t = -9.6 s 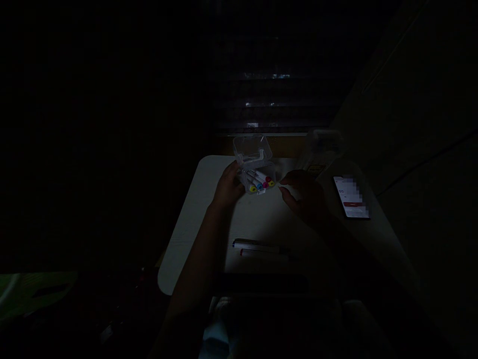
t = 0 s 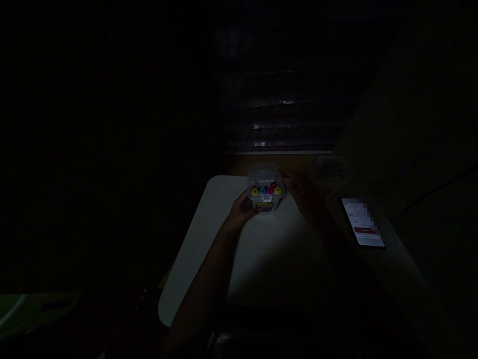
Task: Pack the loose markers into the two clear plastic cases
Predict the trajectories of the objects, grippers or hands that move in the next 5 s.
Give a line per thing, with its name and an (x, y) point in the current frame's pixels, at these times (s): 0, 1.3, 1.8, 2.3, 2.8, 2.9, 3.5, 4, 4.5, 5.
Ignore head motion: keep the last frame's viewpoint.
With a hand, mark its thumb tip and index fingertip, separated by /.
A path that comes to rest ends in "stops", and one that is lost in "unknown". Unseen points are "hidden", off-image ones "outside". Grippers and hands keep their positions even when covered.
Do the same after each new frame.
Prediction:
clear plastic marker case: (327, 177) (327, 177) (327, 177) (327, 177) (327, 177) (327, 177) (327, 177) (327, 177) (316, 183) (300, 187)
bunch of white markers with dark caps: hidden hidden hidden hidden hidden hidden hidden (321, 185) (315, 184) (299, 188)
left hand: (263, 211)/(257, 187) (268, 214)/(267, 198) (269, 213)/(267, 196) (269, 213)/(268, 194) (270, 212)/(268, 194) (270, 212)/(268, 194) (273, 216)/(267, 194) (272, 214)/(266, 193) (271, 210)/(265, 191) (268, 207)/(264, 194)
right hand: (286, 183)/(282, 176) (290, 185)/(297, 157) (273, 206)/(272, 182) (275, 199)/(274, 183) (278, 190)/(274, 183) (278, 190)/(274, 183) (278, 192)/(273, 181) (333, 178)/(371, 156) (310, 184)/(314, 178) (297, 199)/(299, 185)

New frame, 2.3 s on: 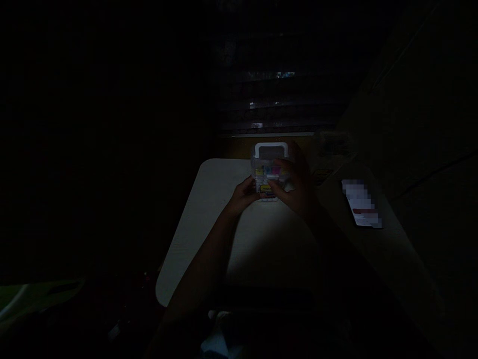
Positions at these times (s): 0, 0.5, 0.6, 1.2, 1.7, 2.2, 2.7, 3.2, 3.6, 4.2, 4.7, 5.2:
clear plastic marker case: (270, 176) (268, 176) (268, 176) (267, 176) (268, 173) (267, 170) (262, 169) stops
clear plastic marker case: (329, 158) (329, 158) (329, 158) (329, 158) (329, 158) (316, 163) (299, 169) stops
bunch of white markers with dark caps: hidden hidden hidden hidden (321, 165) (315, 165) (298, 170) stops
bunch of white markers with bright caps: (270, 177) (268, 177) (268, 177) (267, 177) (267, 174) (267, 171) (262, 170) stops
right hand: (272, 182)/(270, 163) (275, 172)/(271, 163) (276, 171)/(271, 163) (276, 173)/(270, 161) (336, 157)/(379, 131) (309, 166)/(314, 159) (295, 182)/(297, 168) (294, 186)/(296, 171) (295, 185)/(309, 161) (303, 171)/(304, 164) (303, 166)/(305, 166) (297, 175)/(303, 171)

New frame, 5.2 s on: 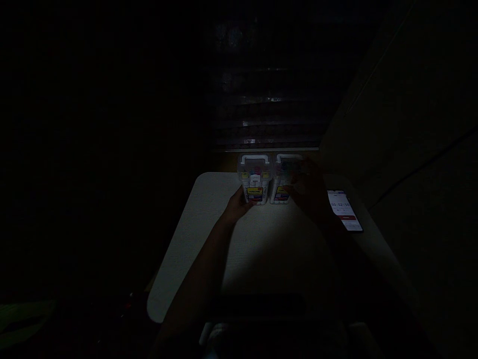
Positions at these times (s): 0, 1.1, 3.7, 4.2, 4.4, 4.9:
right hand: (285, 186)/(291, 183) (253, 187)/(255, 186) (312, 179)/(312, 171) (264, 177)/(261, 163) (264, 169)/(262, 160) unknown

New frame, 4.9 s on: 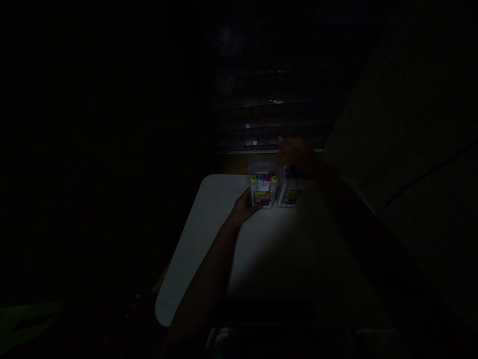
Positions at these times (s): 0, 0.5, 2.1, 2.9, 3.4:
clear plastic marker case: (293, 187) (293, 187) (308, 198) (302, 208) (302, 210)
bunch of white markers with dark caps: (294, 183) (294, 183) (302, 199) (290, 210) (267, 218)
left hand: (265, 207)/(260, 189) (265, 206)/(259, 188) (252, 200)/(240, 182) (253, 199)/(241, 181) (257, 199)/(249, 185)

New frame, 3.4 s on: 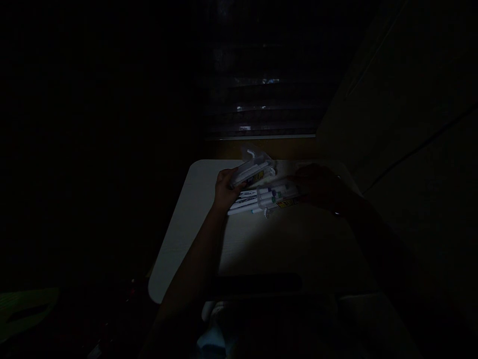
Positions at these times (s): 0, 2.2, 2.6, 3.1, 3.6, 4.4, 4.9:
clear plastic marker case: (290, 192) hidden hidden (326, 172) stops
bunch of white markers with dark caps: (255, 201) (258, 222) (258, 222) (258, 222) (257, 222) (254, 210) (254, 208)
left hand: (247, 184)/(238, 170) (244, 187)/(233, 173) (243, 187)/(234, 173) (243, 187)/(233, 172) (244, 186)/(234, 171) (238, 183)/(226, 169) (236, 185)/(224, 170)

